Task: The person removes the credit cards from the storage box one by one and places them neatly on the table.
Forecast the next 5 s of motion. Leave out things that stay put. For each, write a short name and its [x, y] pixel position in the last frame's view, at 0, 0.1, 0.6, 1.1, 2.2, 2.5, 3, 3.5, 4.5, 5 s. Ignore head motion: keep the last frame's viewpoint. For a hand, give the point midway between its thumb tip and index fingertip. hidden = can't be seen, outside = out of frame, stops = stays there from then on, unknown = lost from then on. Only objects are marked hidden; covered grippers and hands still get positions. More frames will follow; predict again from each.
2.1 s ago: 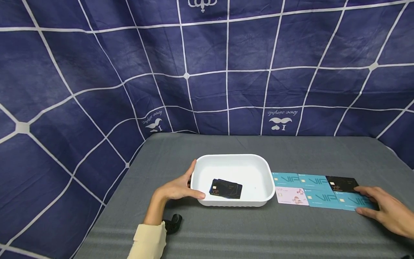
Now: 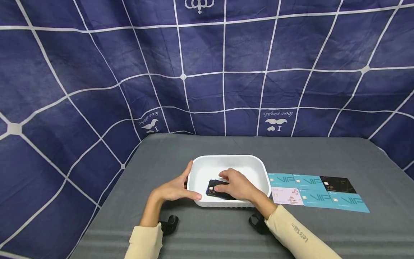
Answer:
black VIP card: [221, 189] [221, 189] [220, 189] [220, 189] [219, 188] [218, 189] [219, 188] [219, 186] [221, 182] [242, 191]
right hand: [214, 183] [214, 186] [214, 194] [216, 193] [216, 190] [215, 188] [217, 192] [216, 190] [218, 185] [238, 196]

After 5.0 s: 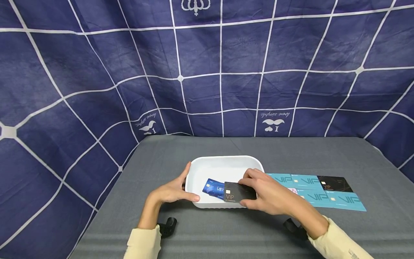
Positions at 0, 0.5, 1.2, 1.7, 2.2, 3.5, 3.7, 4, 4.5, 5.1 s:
black VIP card: [240, 192] [263, 207] [293, 215] [293, 222] [290, 218] [290, 214] stops
right hand: [237, 197] [259, 212] [289, 220] [290, 226] [287, 223] [289, 215] [289, 215] [285, 214] [241, 184] [207, 185]

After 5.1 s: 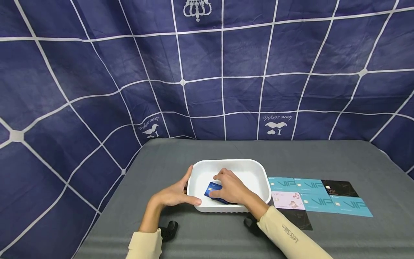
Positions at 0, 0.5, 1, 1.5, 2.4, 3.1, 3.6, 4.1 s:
dark blue VIP card: [215, 191] [216, 191] [216, 192] [215, 192] [213, 187] [213, 188] [215, 187] [226, 193]
right hand: [209, 188] [212, 198] [212, 196] [211, 196] [209, 190] [208, 190] [210, 190] [220, 196]

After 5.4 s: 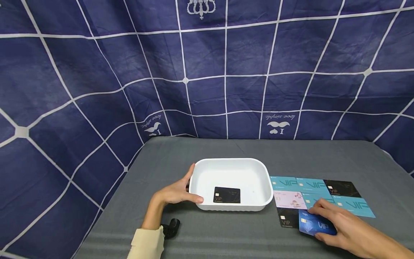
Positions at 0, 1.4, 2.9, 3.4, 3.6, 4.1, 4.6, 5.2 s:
dark blue VIP card: [317, 224] [330, 223] [332, 224] stops
right hand: [309, 230] [325, 229] [324, 224] [290, 207] [268, 200] [227, 191] [221, 197] [220, 199]

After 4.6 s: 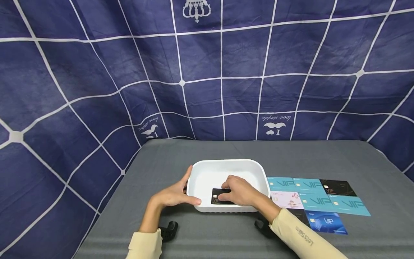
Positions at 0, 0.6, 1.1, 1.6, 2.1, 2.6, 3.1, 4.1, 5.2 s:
black VIP card: [223, 196] [223, 197] [223, 195] [223, 195] [223, 195] [221, 193] [223, 190] [298, 216] [370, 228]
right hand: [218, 199] [218, 201] [218, 198] [217, 199] [217, 199] [213, 198] [215, 195] [290, 220] [360, 230]

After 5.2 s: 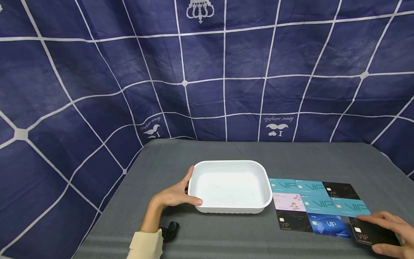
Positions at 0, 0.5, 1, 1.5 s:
black VIP card: [374, 232] [367, 231] [364, 228] [363, 227]

